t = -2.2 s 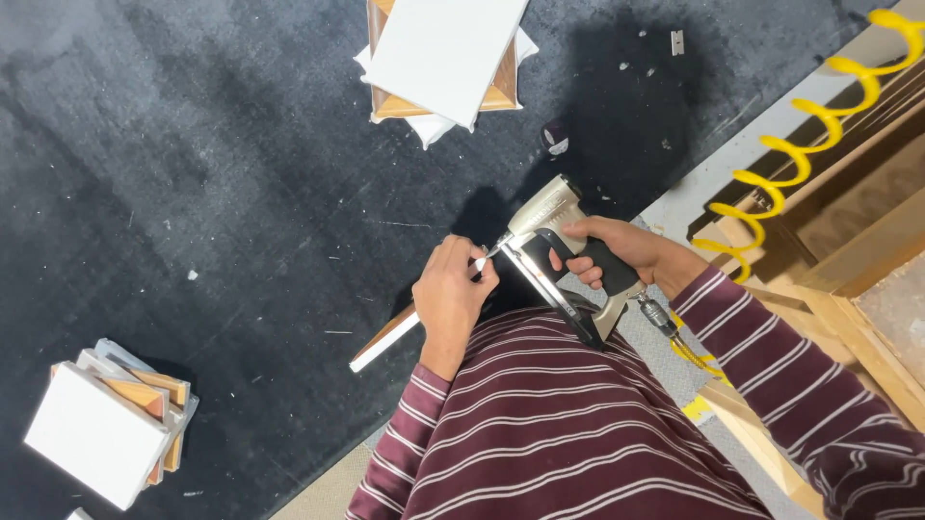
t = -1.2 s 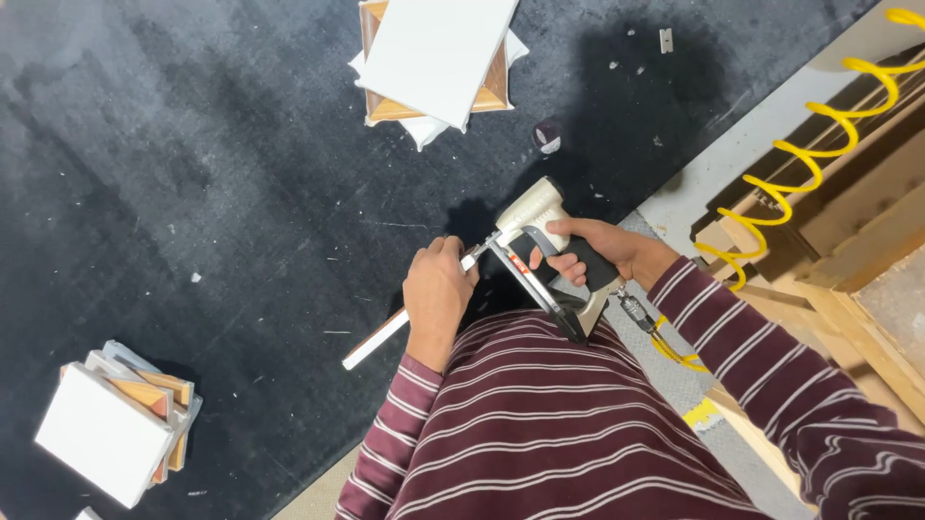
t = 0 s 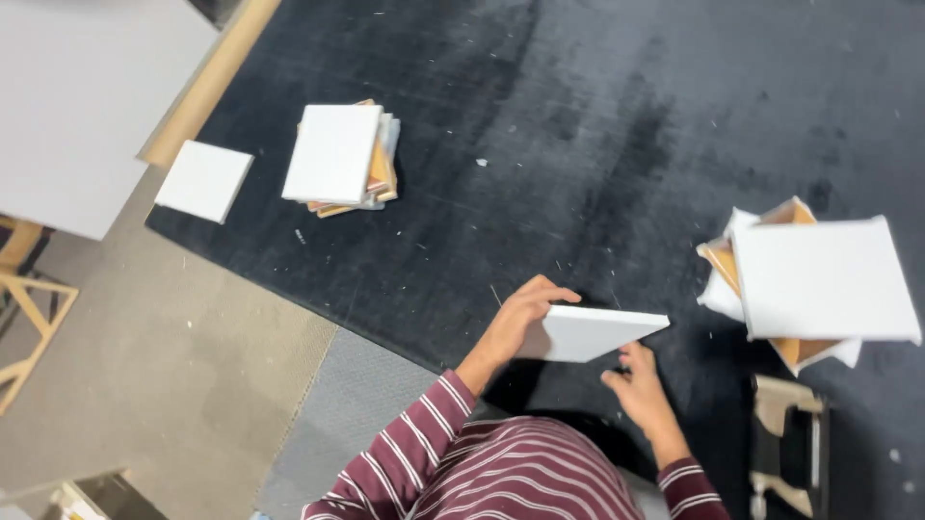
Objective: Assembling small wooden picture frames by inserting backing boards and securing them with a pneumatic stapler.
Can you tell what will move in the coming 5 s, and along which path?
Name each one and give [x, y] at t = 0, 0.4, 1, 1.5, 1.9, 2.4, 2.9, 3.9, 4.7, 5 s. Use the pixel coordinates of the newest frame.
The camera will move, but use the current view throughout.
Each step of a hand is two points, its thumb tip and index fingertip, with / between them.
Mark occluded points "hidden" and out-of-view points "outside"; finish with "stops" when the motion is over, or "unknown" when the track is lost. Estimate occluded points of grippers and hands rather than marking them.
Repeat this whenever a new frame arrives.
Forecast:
small canvas with reddish wooden frame: [596, 331] [511, 300] [306, 185] [323, 148] stops
small white canvas on wooden frame: [824, 279] [824, 279] [824, 279] [824, 279] [824, 279] [824, 279] [824, 279] [603, 315] [557, 334] [565, 341]
left hand: [546, 301]/[577, 300] [412, 275]/[442, 269] [255, 209]/[269, 194] [282, 177]/[268, 155] [281, 177]/[275, 157] [263, 182]/[249, 175] [306, 217]/[281, 201] [516, 250]/[538, 241] [504, 306]/[526, 322] [548, 305]/[554, 288]
right hand: [606, 375]/[616, 343] [572, 298]/[551, 311] [300, 160]/[316, 134] [341, 139]/[360, 108] [347, 141]/[364, 109] [420, 202]/[450, 184] [705, 342]/[703, 345] [620, 391]/[636, 390] [637, 356]/[642, 354] [643, 358]/[660, 346]

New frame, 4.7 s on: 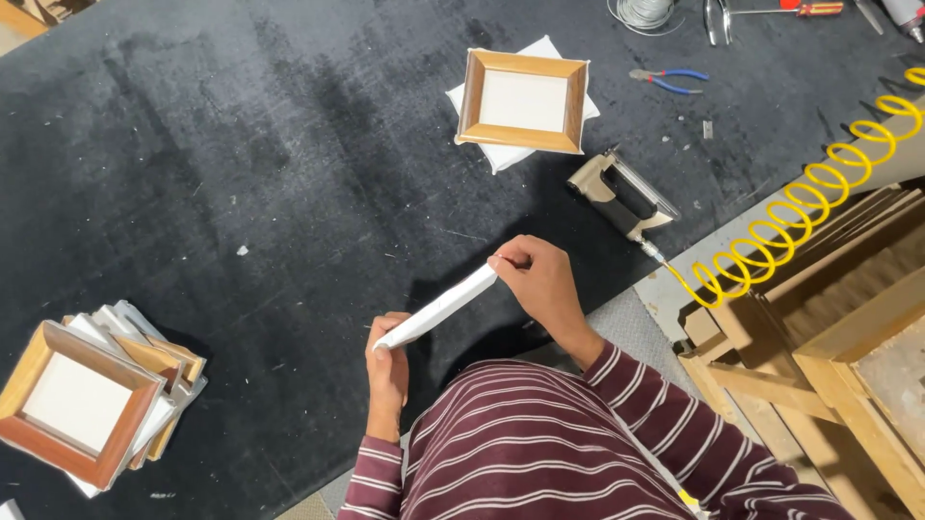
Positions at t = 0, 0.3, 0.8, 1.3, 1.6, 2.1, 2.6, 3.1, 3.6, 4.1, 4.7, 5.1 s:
pneumatic stapler: [622, 196] [622, 196] [622, 196] [622, 196] [622, 196] [621, 186] [601, 289] [588, 297] [582, 302] [588, 266] [554, 232] [554, 235]
small white canvas on wooden frame: [441, 305] [452, 300] [434, 317] [429, 318] [430, 321] [425, 319] [433, 327] [434, 336] [432, 335] [476, 275] [455, 298] [430, 315]
left hand: [373, 347]/[406, 331] [398, 309]/[387, 292] [503, 277]/[498, 266] [513, 273]/[508, 266] [519, 272]/[511, 278] [509, 268]/[500, 262] [517, 276]/[508, 261] [521, 288]/[517, 281] [522, 302]/[511, 258] [462, 297]/[460, 270] [418, 342]/[429, 311] [493, 280]/[497, 256]
right hand: [494, 264]/[494, 259] [498, 261]/[497, 241] [499, 265]/[500, 247] [496, 272]/[495, 259] [513, 255]/[518, 240] [605, 216]/[615, 179] [627, 250]/[622, 297] [607, 255]/[609, 303] [601, 260]/[610, 310] [588, 256]/[591, 264] [535, 253]/[549, 221] [503, 261]/[514, 265]

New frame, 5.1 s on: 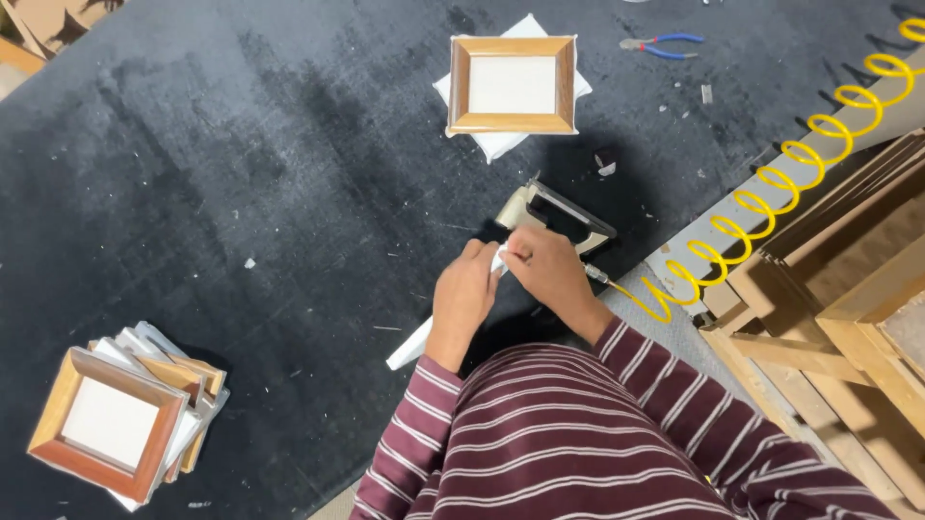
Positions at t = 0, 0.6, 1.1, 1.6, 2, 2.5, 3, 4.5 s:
pneumatic stapler: [555, 220] [555, 220] [555, 220] [556, 222] [557, 245] [593, 281] [591, 286] [574, 235]
small white canvas on wooden frame: [439, 315] [440, 345] [443, 348] [441, 352] [443, 351] [448, 340] [448, 340] [481, 280]
left hand: [496, 276]/[499, 251] [506, 307]/[505, 284] [517, 301]/[511, 292] [520, 290]/[515, 286] [514, 291]/[506, 269] [520, 293]/[518, 279] [520, 295]/[518, 287] [470, 299]/[461, 280]
right hand: [505, 257]/[517, 259] [513, 291]/[512, 294] [506, 288]/[505, 291] [534, 255]/[546, 218] [547, 242]/[555, 221] [575, 262]/[588, 286] [575, 266]/[583, 296] [572, 260]/[579, 229]

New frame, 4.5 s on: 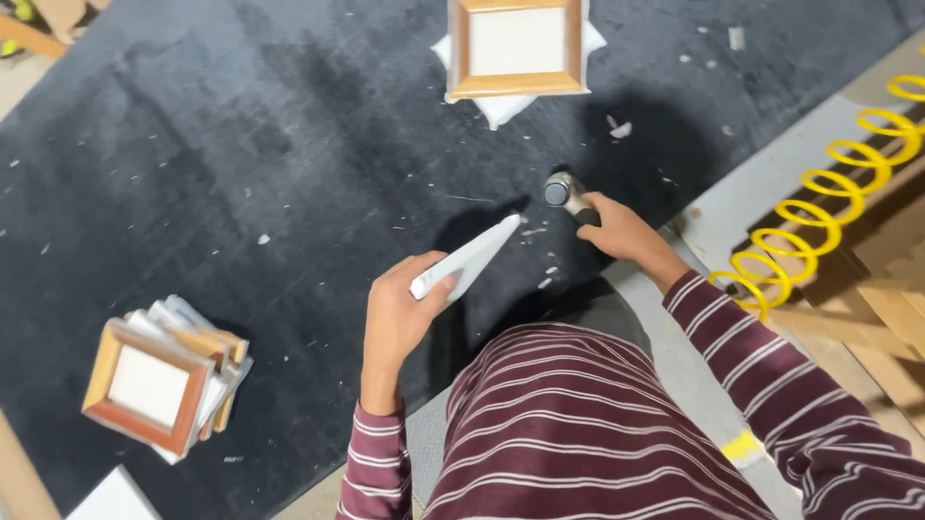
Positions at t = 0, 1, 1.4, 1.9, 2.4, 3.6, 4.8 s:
pneumatic stapler: [575, 207] [561, 196] [561, 196] [561, 196] [567, 192] [557, 261] [550, 190]
small white canvas on wooden frame: [468, 259] [428, 298] [418, 305] [421, 314] [420, 318] [419, 315] [430, 306]
left hand: [455, 278]/[449, 258] [409, 332]/[408, 308] [448, 288]/[447, 260] [480, 269]/[477, 264] [479, 262]/[478, 267] [481, 270]/[481, 255] [402, 345]/[398, 322]
right hand: [575, 233]/[585, 200] [481, 243]/[493, 257] [473, 258]/[477, 262] [484, 266]/[483, 265] [551, 224]/[554, 182] [556, 229]/[564, 257] [524, 215]/[528, 196]

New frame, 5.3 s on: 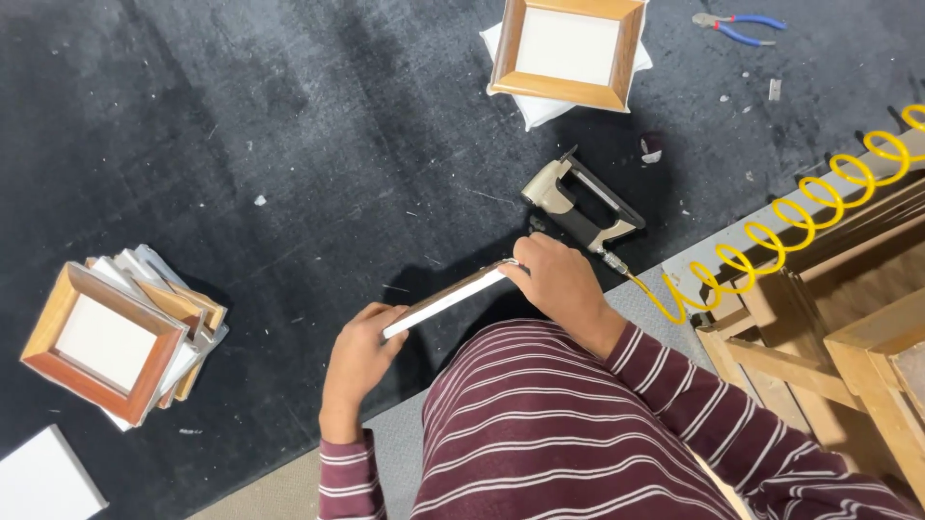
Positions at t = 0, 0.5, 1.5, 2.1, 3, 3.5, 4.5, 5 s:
pneumatic stapler: [582, 204] [582, 204] [582, 204] [586, 216] [589, 277] [585, 277] [589, 261] [618, 182]
small white canvas on wooden frame: [448, 296] [435, 305] [435, 307] [436, 304] [438, 303] [441, 302] [435, 305] [472, 291]
left hand: [407, 333]/[413, 309] [517, 279]/[519, 262] [519, 267]/[512, 272] [513, 261]/[505, 271] [512, 264]/[507, 269] [514, 264]/[510, 267] [511, 278]/[495, 264] [447, 312]/[444, 280]
right hand: [501, 267]/[524, 271] [517, 265]/[520, 274] [509, 267]/[502, 265] [571, 207]/[579, 199] [596, 234]/[598, 278] [597, 232]/[602, 276] [606, 219]/[594, 264] [592, 199]/[607, 162]

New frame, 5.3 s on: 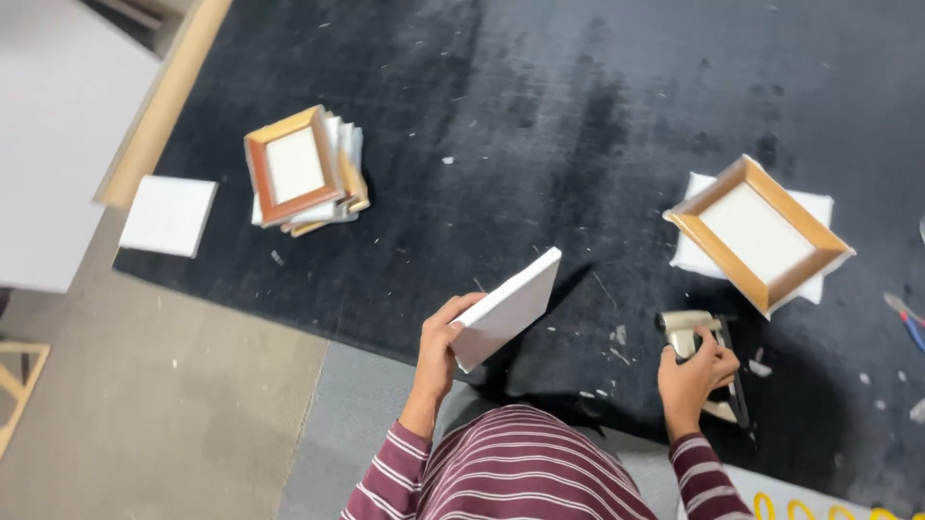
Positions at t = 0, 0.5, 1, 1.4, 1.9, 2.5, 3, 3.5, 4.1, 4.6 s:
small white canvas on wooden frame: [506, 308] [435, 298] [343, 272] [280, 185] [255, 142] [296, 163] [285, 160] stops
left hand: [464, 321]/[490, 295] [339, 327]/[372, 298] [271, 315]/[292, 294] [250, 257]/[251, 247] [245, 181]/[245, 177] [292, 192]/[300, 196] [273, 192]/[296, 203] [278, 201]/[299, 215] [263, 284]/[266, 287] [390, 286]/[391, 295]
right hand: [670, 350]/[699, 333] [505, 290]/[518, 272] [356, 242]/[372, 222] [308, 140]/[325, 118] [350, 198]/[360, 188] [379, 232]/[382, 225] [390, 256]/[389, 248] [401, 278]/[402, 269] [422, 304]/[424, 297] [628, 308]/[624, 306]

